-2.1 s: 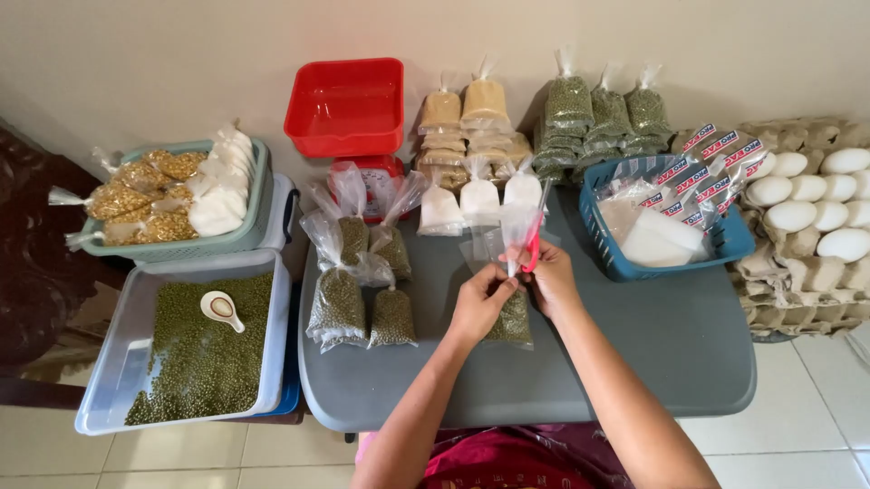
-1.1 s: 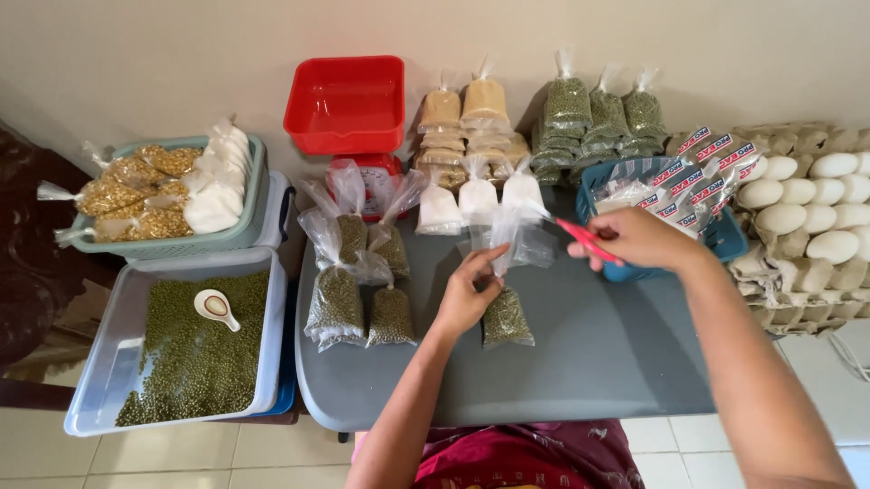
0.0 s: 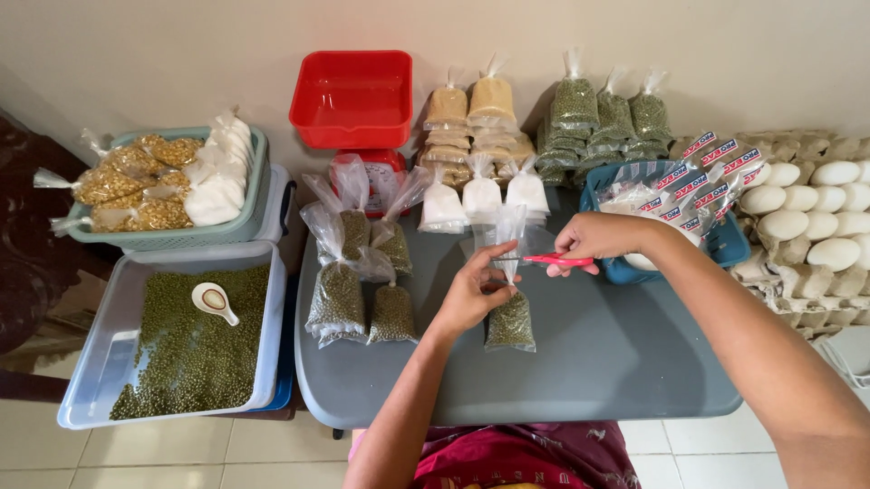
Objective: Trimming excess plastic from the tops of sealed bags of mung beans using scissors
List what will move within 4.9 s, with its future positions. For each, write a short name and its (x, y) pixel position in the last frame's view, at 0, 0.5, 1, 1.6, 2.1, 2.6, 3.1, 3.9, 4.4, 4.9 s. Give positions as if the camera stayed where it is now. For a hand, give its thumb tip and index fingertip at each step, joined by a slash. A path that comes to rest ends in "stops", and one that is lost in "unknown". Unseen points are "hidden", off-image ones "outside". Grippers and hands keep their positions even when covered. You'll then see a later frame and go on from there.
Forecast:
red-handled scissors: (546, 259) (549, 257) (551, 259) (572, 244) (532, 277) (524, 270) (517, 269) (519, 271) (524, 266) (526, 268)
bag of mung beans: (510, 322) (510, 323) (512, 324) (509, 320) (505, 305) (505, 303) (500, 305) (496, 288) (502, 283) (503, 286)
left hand: (513, 290)/(514, 244) (515, 291)/(518, 244) (521, 291)/(523, 238) (511, 286)/(506, 242) (508, 272)/(490, 240) (507, 266)/(501, 275) (499, 267)/(493, 282) (477, 258)/(481, 269) (492, 263)/(486, 261) (490, 261)/(483, 259)
right hand: (554, 273)/(567, 280) (555, 272)/(574, 277) (552, 273)/(574, 279) (578, 266)/(576, 269) (502, 301)/(516, 281) (488, 289)/(504, 273) (496, 280)/(506, 277) stops

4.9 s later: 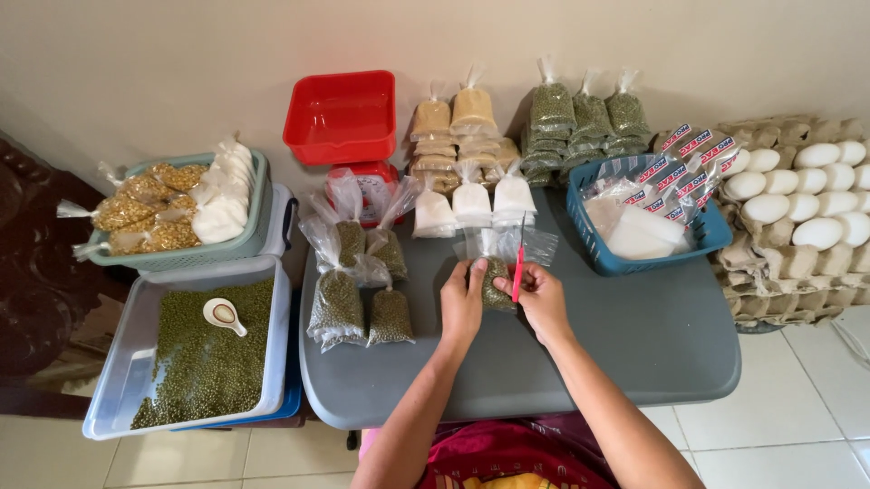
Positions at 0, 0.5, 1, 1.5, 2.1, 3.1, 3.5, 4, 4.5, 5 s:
red-handled scissors: (519, 266) (516, 269) (515, 268) (514, 268) (642, 141) (629, 68) (594, 93) (595, 88) (592, 101) (525, 248)
bag of mung beans: (498, 284) (498, 287) (496, 286) (494, 283) (601, 164) (596, 102) (589, 105) stops
left hand: (482, 260)/(477, 259) (487, 258)/(486, 273) (484, 256)/(485, 269) (475, 256)/(478, 264) (462, 253)/(486, 266) (465, 257)/(490, 271) (467, 256)/(491, 271) (468, 257)/(490, 271) (469, 254)/(489, 268) (469, 256)/(481, 261)
right hand: (492, 281)/(505, 271) (490, 284)/(504, 273) (490, 286)/(504, 273) (493, 285)/(506, 277) (599, 153)/(624, 149) (608, 93)/(625, 84) (588, 107)/(599, 100) (581, 107)/(594, 98) (574, 106)/(584, 102) (508, 254)/(512, 257)

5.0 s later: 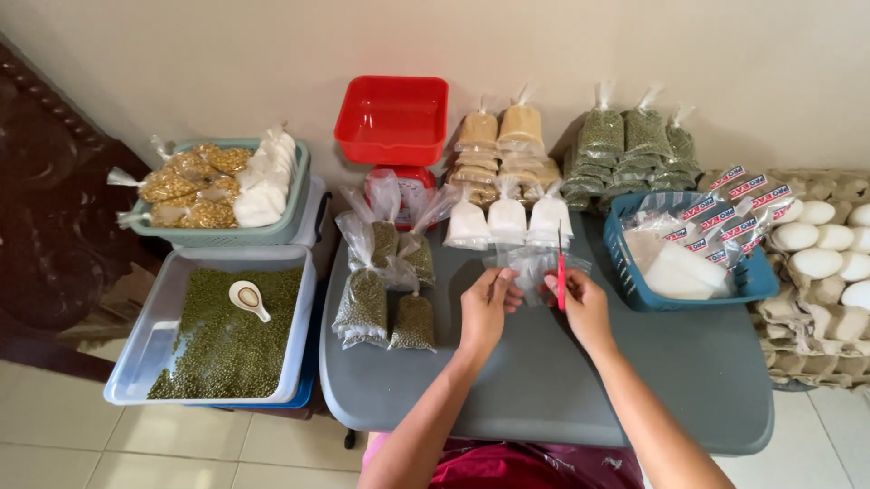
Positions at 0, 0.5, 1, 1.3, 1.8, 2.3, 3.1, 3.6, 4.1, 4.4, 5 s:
red-handled scissors: (561, 272) (565, 274) (565, 273) (564, 279) (530, 264) (567, 217) (563, 210) (546, 201) (611, 239) (589, 271) (560, 265)
bag of mung beans: (413, 322) (409, 313) (492, 325) (494, 324) (518, 317) (531, 320) (527, 319) (531, 321) (524, 316) (525, 318) (527, 323)
left hand: (505, 273)/(517, 279) (444, 325)/(421, 298) (491, 324)/(494, 305) (513, 328)/(487, 301) (540, 317)/(514, 299) (531, 279)/(527, 295) (520, 284)/(524, 285) (524, 284)/(530, 282) (515, 283)/(532, 254) (517, 288)/(535, 253) (523, 293)/(541, 250)
right hand: (543, 276)/(546, 279) (551, 279)/(545, 277) (549, 276)/(547, 273) (542, 289)/(552, 276) (497, 292)/(509, 260) (534, 233)/(545, 224) (540, 220)/(536, 214) (526, 229)/(535, 211) (608, 252)/(617, 260) (593, 286)/(604, 293) (564, 284)/(581, 283)

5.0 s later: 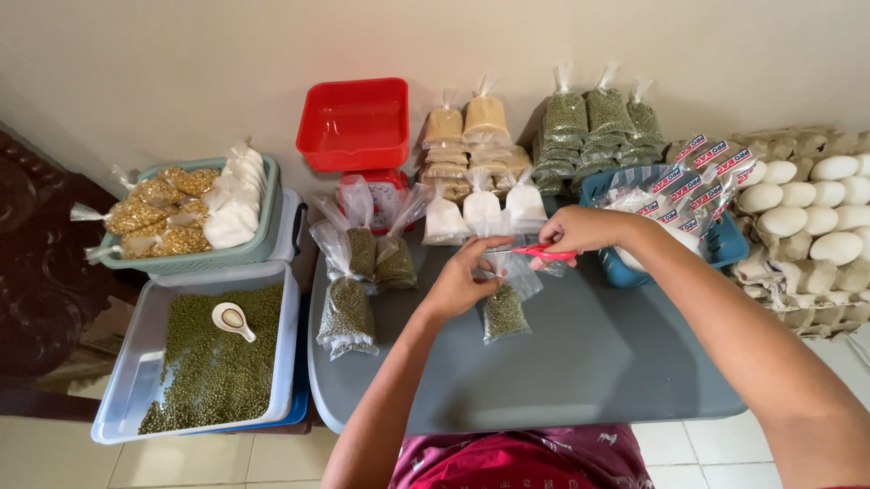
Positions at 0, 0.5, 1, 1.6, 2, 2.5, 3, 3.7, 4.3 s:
red-handled scissors: (533, 250) (532, 250) (537, 250) (539, 253) (566, 252) (531, 292) (509, 277) (504, 264) (496, 276)
bag of mung beans: (503, 311) (504, 312) (506, 314) (508, 315) (507, 314) (505, 318) (490, 308) (488, 291) (479, 281)
left hand: (499, 281)/(511, 237) (501, 280)/(511, 236) (504, 280)/(517, 237) (508, 282)/(520, 237) (507, 281)/(514, 236) (500, 288)/(490, 234) (487, 275)/(483, 281) (485, 263)/(481, 268) (473, 263)/(477, 269)
right hand: (538, 268)/(554, 265) (543, 264)/(555, 266) (544, 263)/(560, 268) (542, 267)/(559, 272) (569, 267)/(585, 274) (511, 319)/(519, 295) (480, 299)/(491, 285) (479, 280)/(489, 271) (473, 294)/(491, 276)

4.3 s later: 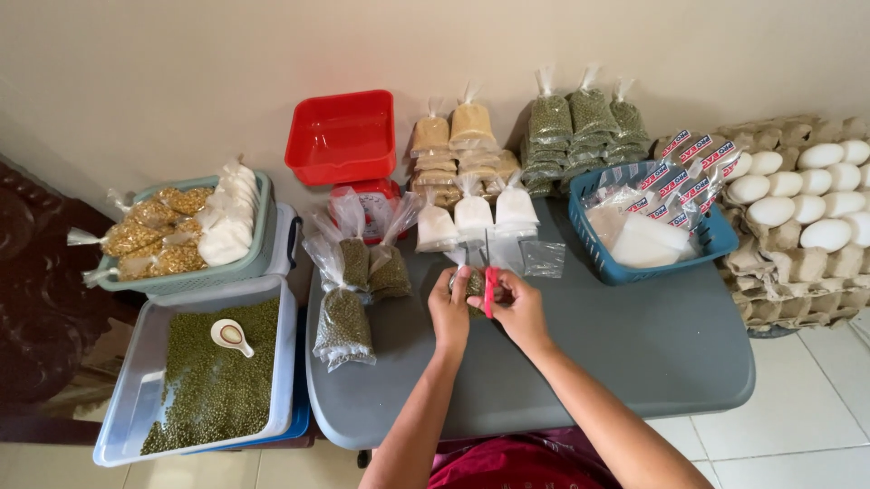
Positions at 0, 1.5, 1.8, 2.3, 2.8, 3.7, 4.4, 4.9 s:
red-handled scissors: (489, 281) (495, 276) (492, 280) (491, 281) (491, 280) (564, 220) (704, 75) (678, 80)
bag of mung beans: (473, 287) (470, 285) (469, 290) (469, 291) (468, 289) (523, 233) (652, 94) (637, 102)
left hand: (466, 270)/(471, 275) (459, 266)/(461, 268) (460, 265)/(456, 264) (459, 262)/(461, 272) (458, 265)/(459, 269) (435, 266)/(461, 262) (443, 270)/(467, 267) (507, 239)/(505, 232)
right hand: (468, 300)/(485, 281) (472, 291)/(484, 274) (473, 297)/(483, 279) (469, 299)/(479, 279) (471, 297)/(482, 279) (539, 233)/(550, 224) (672, 88)/(679, 92) (648, 94)/(660, 100)

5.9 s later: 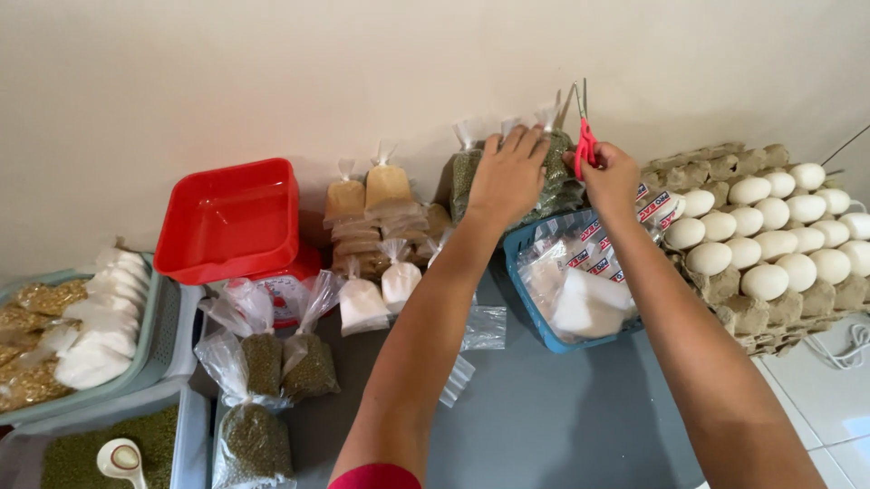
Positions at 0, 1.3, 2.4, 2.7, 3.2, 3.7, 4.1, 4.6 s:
red-handled scissors: (585, 140) (596, 135) (456, 372) (446, 380) (458, 373) (422, 339) (431, 330) (428, 319)
bag of mung beans: (556, 155) (563, 157) (537, 190) stops
bag of mung beans: (253, 441) (253, 441) (253, 441) (239, 446) (320, 419) (417, 409) (421, 417) (420, 416)
left hand: (545, 166)/(547, 142) (551, 152)/(555, 129) (235, 433)/(200, 435) (261, 448)/(206, 441) (344, 427)/(305, 397) (438, 413)/(415, 388) (409, 378)/(417, 375) (408, 382)/(411, 376)
right hand: (561, 153)/(576, 157) (583, 151)/(597, 154) (441, 382)/(453, 381) (430, 392)/(444, 386) (437, 384)/(446, 376) (401, 367)/(407, 347) (407, 353)/(419, 339) (408, 345)/(416, 332)

